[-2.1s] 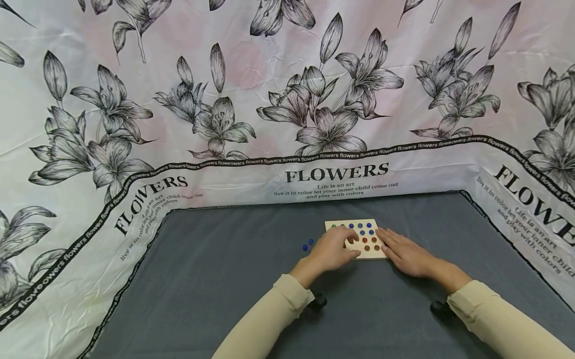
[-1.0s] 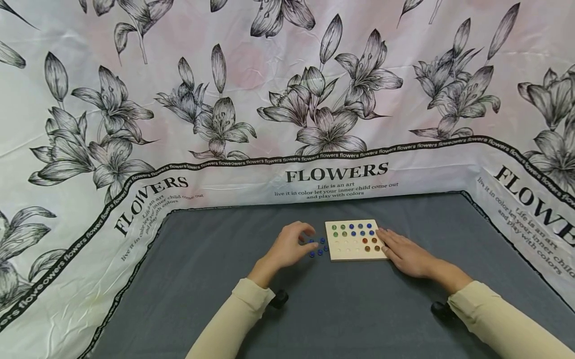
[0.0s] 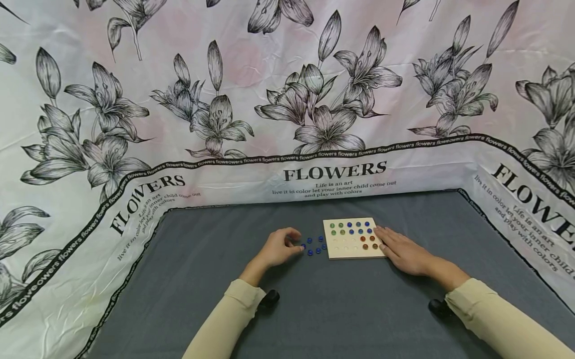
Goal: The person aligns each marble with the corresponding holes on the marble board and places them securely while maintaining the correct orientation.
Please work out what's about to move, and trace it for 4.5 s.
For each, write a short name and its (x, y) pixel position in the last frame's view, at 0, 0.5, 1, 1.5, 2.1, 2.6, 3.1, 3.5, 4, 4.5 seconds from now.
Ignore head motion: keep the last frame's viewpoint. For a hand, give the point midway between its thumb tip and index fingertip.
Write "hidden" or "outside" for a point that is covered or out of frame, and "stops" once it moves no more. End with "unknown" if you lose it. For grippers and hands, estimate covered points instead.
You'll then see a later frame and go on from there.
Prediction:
blue glass marble: (303, 245) (303, 245) (303, 245) (303, 245) (302, 246) (303, 242) (308, 239) (314, 238) (323, 239) (330, 240)
left hand: (307, 241) (307, 243) (308, 245) (309, 246) (308, 246) (308, 243) (314, 239) (320, 239) (327, 240) (337, 242)

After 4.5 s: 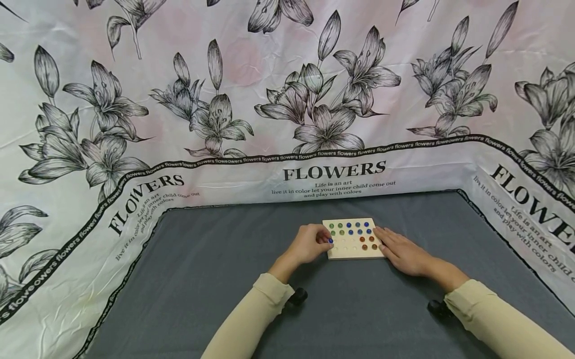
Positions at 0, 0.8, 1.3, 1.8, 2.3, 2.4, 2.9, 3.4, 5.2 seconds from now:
blue glass marble: (330, 240) (348, 240) (352, 237) stops
left hand: (336, 242) (353, 241) (356, 238) (356, 236) (357, 236) (356, 236) (339, 233) (319, 228) (315, 249)

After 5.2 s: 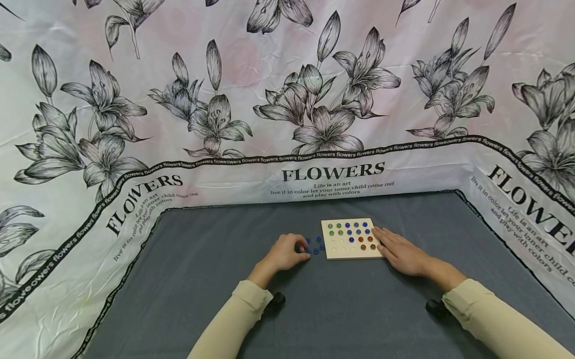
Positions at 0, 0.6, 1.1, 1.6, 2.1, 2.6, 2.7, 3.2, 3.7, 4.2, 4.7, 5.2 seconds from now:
blue glass marble: (308, 252) (309, 253) (307, 251) (312, 248) (322, 246) (333, 246) (335, 245) (341, 245) (349, 245) (352, 247) stops
left hand: (314, 251) (314, 254) (313, 252) (317, 248) (328, 246) (339, 246) (340, 246) (346, 246) (353, 246) (357, 247) stops

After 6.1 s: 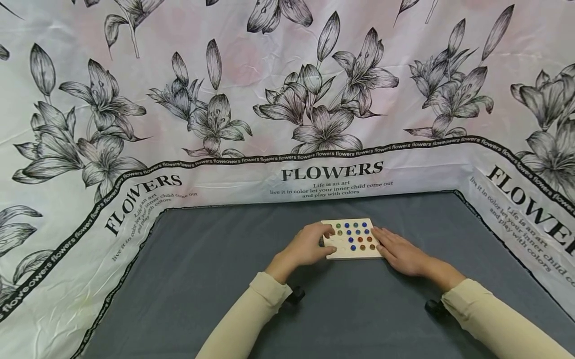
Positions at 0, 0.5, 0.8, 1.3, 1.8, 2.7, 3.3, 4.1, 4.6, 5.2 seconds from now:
blue glass marble: (307, 241) (307, 241) (307, 241) (307, 241) (307, 241) (307, 239) (305, 239) (303, 239) (311, 237) (317, 236)
left hand: (339, 240) (315, 233) (311, 234) (310, 236) (312, 239) (314, 240) (311, 239) (308, 239) (315, 236) (322, 236)

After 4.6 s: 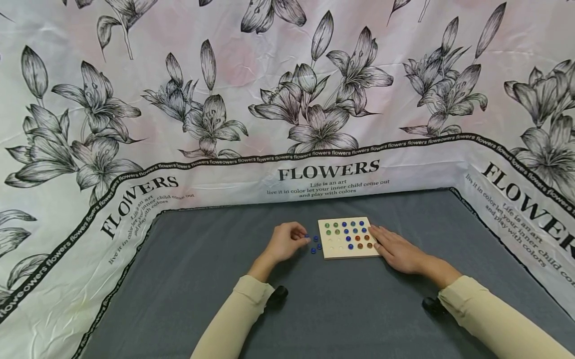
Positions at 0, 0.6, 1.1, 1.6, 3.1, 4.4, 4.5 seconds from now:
blue glass marble: (308, 236) (315, 236) (319, 234) (323, 233) (337, 235) (339, 240) (339, 240)
left hand: (313, 236) (320, 235) (325, 234) (329, 234) (342, 236) (336, 231) (332, 229)

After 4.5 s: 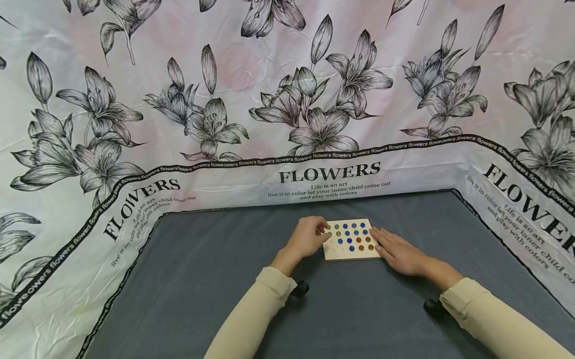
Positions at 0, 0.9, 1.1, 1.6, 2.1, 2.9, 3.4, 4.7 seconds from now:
blue glass marble: hidden (316, 240) (316, 240) (317, 239) (318, 239) (314, 238) (317, 239) (332, 248)
left hand: (333, 230) (318, 236) (319, 237) (322, 239) (323, 240) (319, 239) (321, 239) (339, 249)

